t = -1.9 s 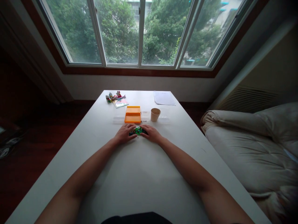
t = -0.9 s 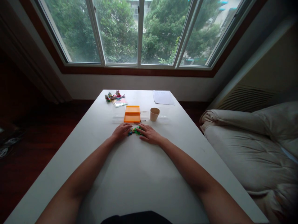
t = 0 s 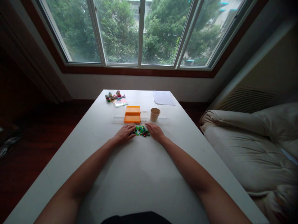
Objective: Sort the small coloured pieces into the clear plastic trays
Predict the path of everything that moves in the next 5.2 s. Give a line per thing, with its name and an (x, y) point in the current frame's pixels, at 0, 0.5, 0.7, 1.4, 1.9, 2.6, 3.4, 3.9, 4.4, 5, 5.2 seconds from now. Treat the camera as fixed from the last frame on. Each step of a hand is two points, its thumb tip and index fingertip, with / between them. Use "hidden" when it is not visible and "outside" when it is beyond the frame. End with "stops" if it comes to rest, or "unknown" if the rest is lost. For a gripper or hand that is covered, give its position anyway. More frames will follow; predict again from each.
pile of small coloured pieces: (141, 131) (142, 131) (141, 131) (135, 133) (134, 132) (140, 132) (135, 132) stops
left hand: (135, 135)/(138, 128) (139, 138)/(142, 128) (136, 134)/(138, 127) (130, 129)/(133, 128) (126, 129)/(128, 128) (125, 130)/(129, 129) (127, 129)/(131, 128) (129, 132)/(132, 128) (129, 130)/(133, 128) stops
right hand: (147, 126)/(144, 124) (147, 129)/(145, 127) (145, 129)/(144, 126) (140, 137)/(137, 132) (140, 137)/(138, 133) (147, 130)/(143, 126) (139, 137)/(136, 130) (140, 138)/(136, 132) (139, 139)/(135, 131) stops

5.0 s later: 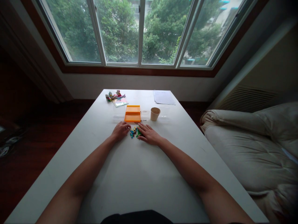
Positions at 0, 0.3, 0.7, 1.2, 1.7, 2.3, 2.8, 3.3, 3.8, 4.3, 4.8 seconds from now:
left hand: (129, 128)/(131, 128) (129, 128)/(131, 128) (129, 128)/(131, 128) (129, 128)/(130, 129) (129, 128)/(131, 128) (129, 128)/(131, 128) (129, 128)/(131, 128) (130, 130)/(133, 129) (134, 135)/(138, 133) (136, 136)/(140, 134) (137, 137)/(142, 133)
right hand: (139, 138)/(136, 127) (138, 139)/(136, 129) (140, 136)/(140, 125) (143, 136)/(141, 126) (141, 137)/(137, 129) (141, 135)/(139, 126) (140, 138)/(136, 134) (144, 133)/(142, 134) (145, 134)/(142, 134) (147, 134)/(144, 136) (147, 133)/(146, 135)

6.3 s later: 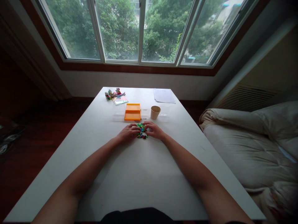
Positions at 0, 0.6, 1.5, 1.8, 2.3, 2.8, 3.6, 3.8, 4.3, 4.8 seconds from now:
left hand: (138, 135)/(142, 133) (139, 135)/(143, 134) (129, 127)/(132, 125) (128, 126)/(130, 124) (126, 126)/(130, 126) (127, 133)/(127, 125) (129, 138)/(128, 125) (129, 137)/(128, 125) (130, 137)/(129, 125) (127, 135)/(130, 125)
right hand: (145, 133)/(145, 131) (150, 126)/(150, 126) (149, 126)/(147, 126) (150, 126)/(149, 126) (150, 129)/(148, 126) (148, 134)/(147, 125) (147, 139)/(147, 126) (147, 139)/(146, 126) unknown

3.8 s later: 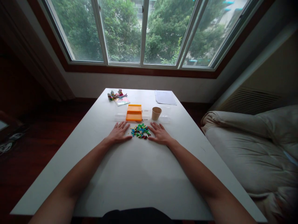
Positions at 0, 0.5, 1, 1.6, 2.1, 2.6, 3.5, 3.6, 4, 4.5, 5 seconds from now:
left hand: (131, 137)/(130, 125) (131, 137)/(131, 125) (128, 134)/(132, 125) (130, 136)/(133, 127) (134, 138)/(134, 126) (133, 134)/(132, 125) (130, 134)/(130, 125) (130, 134)/(130, 125) (130, 138)/(131, 125) (131, 136)/(132, 126) (130, 132)/(132, 133)

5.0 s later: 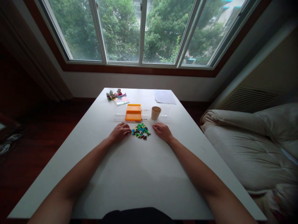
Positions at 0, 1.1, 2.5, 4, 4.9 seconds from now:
clear plastic tray: (162, 114) (162, 114) (162, 114) (160, 115) (156, 123)
left hand: (129, 132)/(132, 133) (125, 130)/(126, 128) (125, 127)/(126, 127) (125, 128)/(126, 129) (125, 129)/(127, 128)
right hand: (153, 127)/(151, 127) (151, 131)/(150, 132) (153, 119)/(150, 118) (149, 121)/(149, 121) (157, 112)/(157, 112)

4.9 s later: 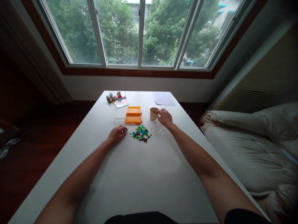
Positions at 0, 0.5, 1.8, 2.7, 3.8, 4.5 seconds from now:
brown paper cup: (154, 114) (145, 114) stops
clear plastic tray: (156, 125) (156, 125) (156, 117) (158, 117) (162, 114) (164, 113)
right hand: (157, 114)/(157, 114) (150, 114)/(148, 113) (156, 114)/(155, 113) (162, 119)/(161, 118) (155, 120)/(155, 120) (154, 118)/(154, 116)

